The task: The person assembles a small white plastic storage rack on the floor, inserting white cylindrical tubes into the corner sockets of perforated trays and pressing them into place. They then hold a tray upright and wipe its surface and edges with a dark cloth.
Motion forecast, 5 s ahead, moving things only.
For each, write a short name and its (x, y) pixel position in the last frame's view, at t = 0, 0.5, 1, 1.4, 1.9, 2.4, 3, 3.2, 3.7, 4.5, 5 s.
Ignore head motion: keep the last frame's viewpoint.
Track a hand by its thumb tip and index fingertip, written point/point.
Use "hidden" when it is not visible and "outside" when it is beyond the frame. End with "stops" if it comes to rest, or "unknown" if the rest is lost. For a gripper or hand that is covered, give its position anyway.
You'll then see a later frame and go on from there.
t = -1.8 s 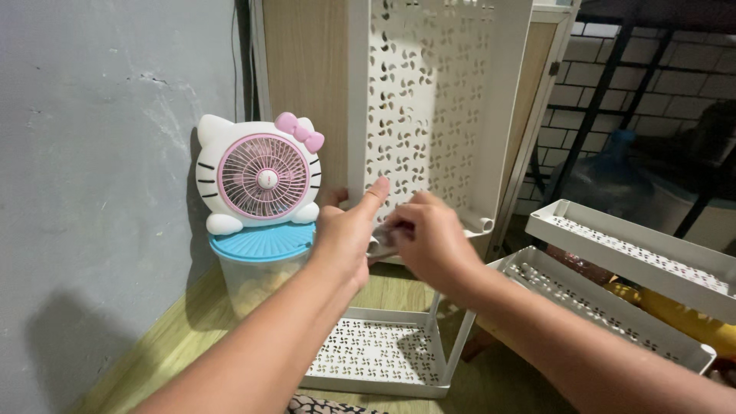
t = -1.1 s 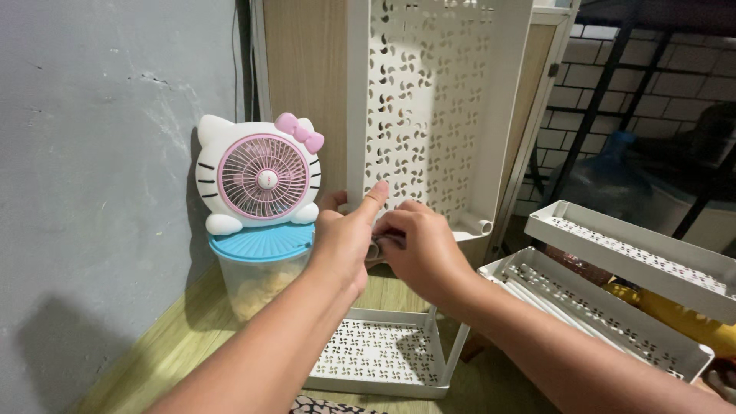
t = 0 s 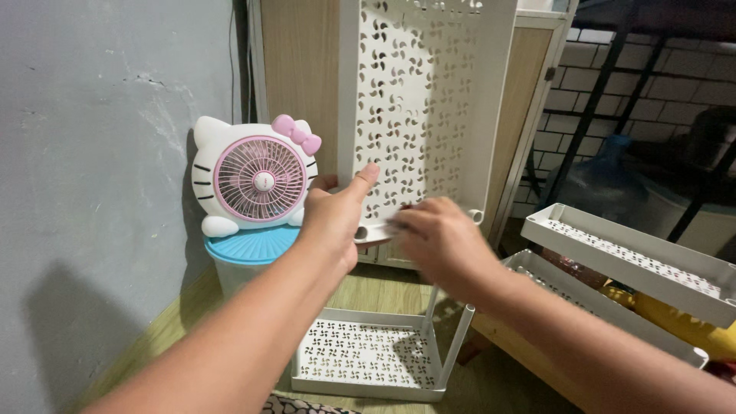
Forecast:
white perforated plastic tray: (423, 97) (406, 115) (427, 149) (445, 162) (441, 155) (422, 172) (433, 192) (426, 198) (429, 182) (457, 186) (450, 178)
dark red and grey cloth: (398, 223) (437, 232) (486, 242) (451, 265) (434, 262) (471, 252) (464, 220) (458, 231) (376, 254) (371, 274) (425, 252)
left hand: (371, 167)/(354, 173) (346, 154)/(330, 170) (362, 152)/(345, 168) (362, 160)/(336, 143) (361, 196)/(354, 204) (333, 178)/(335, 197) (349, 201)/(349, 226) (346, 206)/(355, 227) (346, 193)/(350, 210) (359, 195)/(366, 225) (351, 188)/(359, 208)
right hand: (401, 236)/(394, 218) (439, 233)/(428, 225) (484, 212)/(474, 226) (451, 236)/(450, 238) (440, 231)/(437, 234) (475, 219)/(479, 213) (469, 178)/(473, 171) (465, 202)/(474, 190) (392, 266)/(388, 241) (385, 278)/(375, 268) (433, 258)/(420, 251)

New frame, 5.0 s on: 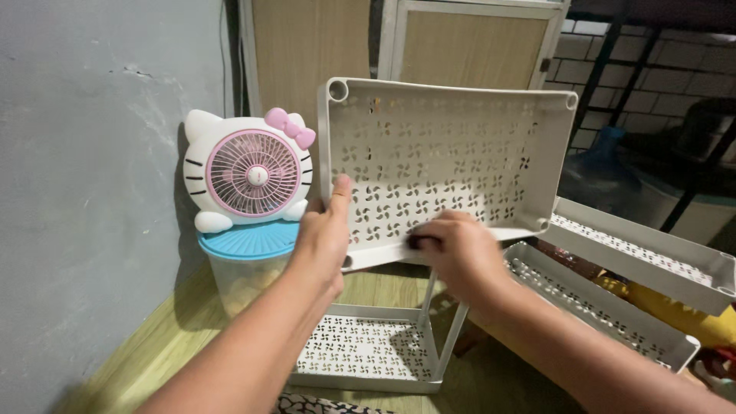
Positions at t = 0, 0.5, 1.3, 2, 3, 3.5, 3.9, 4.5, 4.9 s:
white perforated plastic tray: (443, 168) (437, 161) (448, 158) (435, 162) (434, 142) (432, 133) (430, 148) (432, 149) (436, 153)
dark red and grey cloth: (417, 241) (414, 231) (376, 243) (364, 253) (381, 222) (376, 210) (407, 211) (435, 208) (385, 222)
left hand: (343, 177)/(351, 198) (339, 169)/(346, 188) (357, 172)/(363, 197) (339, 178)/(343, 196) (335, 165)/(340, 175) (340, 154)/(344, 168) (345, 162)/(345, 173) (338, 163)/(342, 177) (342, 172)/(348, 180)
right hand: (425, 247)/(413, 241) (422, 229)/(418, 225) (385, 250)/(382, 244) (380, 256)/(377, 250) (373, 279)/(379, 225) (372, 259)/(377, 214) (387, 248)/(394, 213) (421, 236)/(428, 207) (383, 255)/(381, 222)

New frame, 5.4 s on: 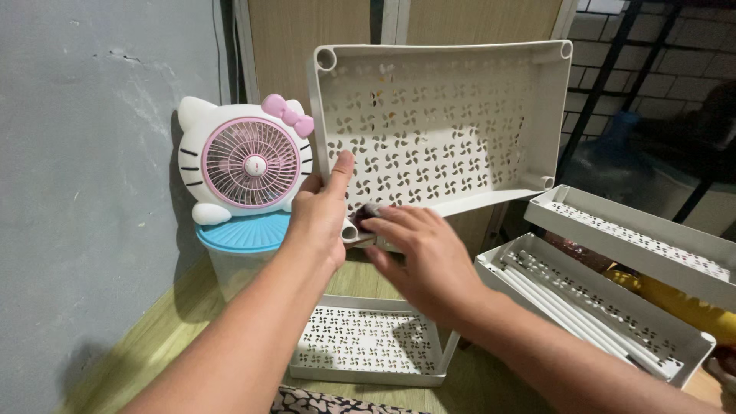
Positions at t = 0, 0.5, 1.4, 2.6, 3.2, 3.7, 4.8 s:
white perforated plastic tray: (439, 133) (450, 134) (448, 136) (447, 142) (432, 137) (427, 136) (430, 152)
dark red and grey cloth: (367, 216) (380, 215) (390, 213) (392, 214) (389, 209) (394, 205) (423, 212)
left hand: (344, 155)/(348, 163) (351, 151)/(353, 169) (352, 153)/(353, 168) (350, 156)/(348, 169) (330, 151)/(333, 166) (324, 151)/(331, 165) (324, 162)/(326, 176)
right hand: (374, 253)/(371, 220) (397, 235)/(382, 217) (406, 225)/(394, 216) (412, 242)/(397, 219) (387, 243)/(392, 217) (392, 251)/(398, 211) (416, 252)/(426, 217)

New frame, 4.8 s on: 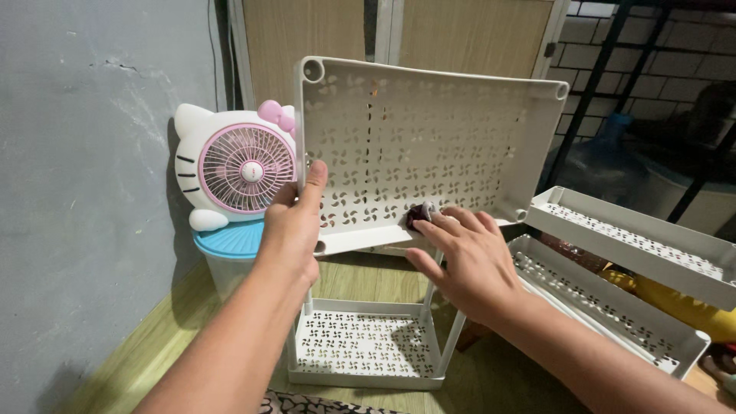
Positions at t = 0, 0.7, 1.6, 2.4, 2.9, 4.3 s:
white perforated plastic tray: (425, 155) (410, 154) (403, 146) (406, 151) (411, 132) (435, 150)
dark red and grey cloth: (420, 215) (472, 210) (456, 202) (453, 206) (369, 209) (367, 228)
left hand: (320, 166)/(323, 180) (299, 165)/(307, 181) (298, 163)/(305, 178) (299, 164)/(309, 179) (322, 153)/(327, 162) (332, 168)/(338, 182)
right hand: (413, 255)/(423, 220) (458, 239)/(468, 211) (440, 235)/(452, 203) (444, 237)/(451, 207) (364, 256)/(372, 215) (368, 271)/(370, 239)

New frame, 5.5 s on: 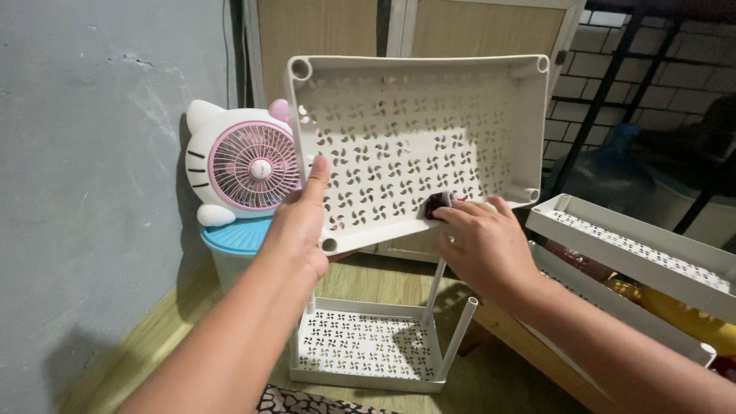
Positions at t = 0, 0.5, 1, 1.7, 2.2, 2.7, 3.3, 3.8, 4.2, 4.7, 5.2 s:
white perforated plastic tray: (419, 147) (424, 149) (431, 155) (419, 151) (405, 127) (376, 108) (394, 108) (379, 103) (404, 93) (411, 103) (394, 101)
dark red and grey cloth: (438, 205) (398, 220) (380, 231) (485, 216) (443, 222) (390, 230) (419, 220) (416, 214) (382, 225) (392, 225) (424, 204)
left hand: (318, 159)/(333, 174) (329, 162)/(344, 174) (332, 166)/(341, 186) (308, 148)/(310, 171) (371, 131)/(334, 129) (383, 193)/(382, 209) (371, 200)/(361, 180) (360, 202)/(349, 177) (374, 187)/(369, 168) (368, 189)/(360, 171) (360, 188)/(349, 164)
right hand: (440, 238)/(433, 212) (421, 250)/(400, 230) (398, 269)/(380, 243) (494, 246)/(487, 224) (450, 236)/(449, 231) (382, 234)/(381, 218) (429, 231)/(419, 222) (426, 222)/(425, 223) (395, 234)/(389, 226) (400, 233)/(393, 223) (413, 236)/(417, 206)

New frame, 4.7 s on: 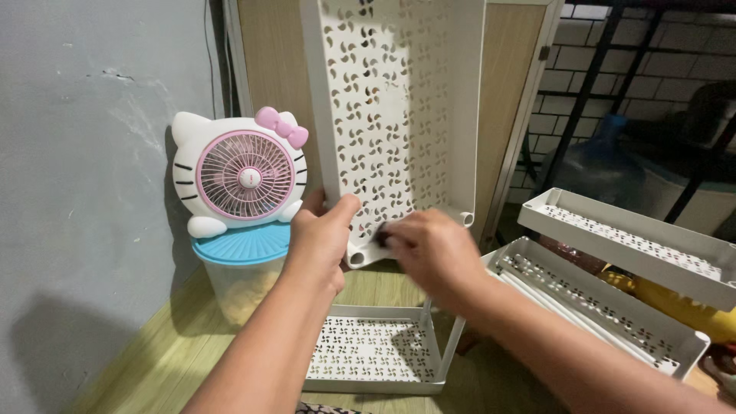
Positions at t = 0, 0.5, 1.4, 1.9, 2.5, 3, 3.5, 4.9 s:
white perforated plastic tray: (397, 110) (380, 109) (394, 92) (392, 91) (391, 97) (392, 102) (389, 106) (409, 102)
dark red and grey cloth: (383, 235) (415, 212) (382, 202) (382, 199) (390, 204) (410, 204) (385, 217) (422, 206)
left hand: (357, 200)/(348, 181) (348, 198)/(337, 174) (350, 173)/(344, 156) (353, 174)/(345, 157) (352, 182)/(345, 166) (353, 188)/(344, 172) (351, 189)/(344, 170) (359, 182)/(356, 168)
right hand: (391, 243)/(384, 232) (405, 245)/(408, 214) (367, 244)/(378, 206) (367, 232)/(375, 203) (374, 239)/(384, 206) (420, 226)/(417, 205) (401, 233)/(395, 218) (431, 209)/(424, 202)

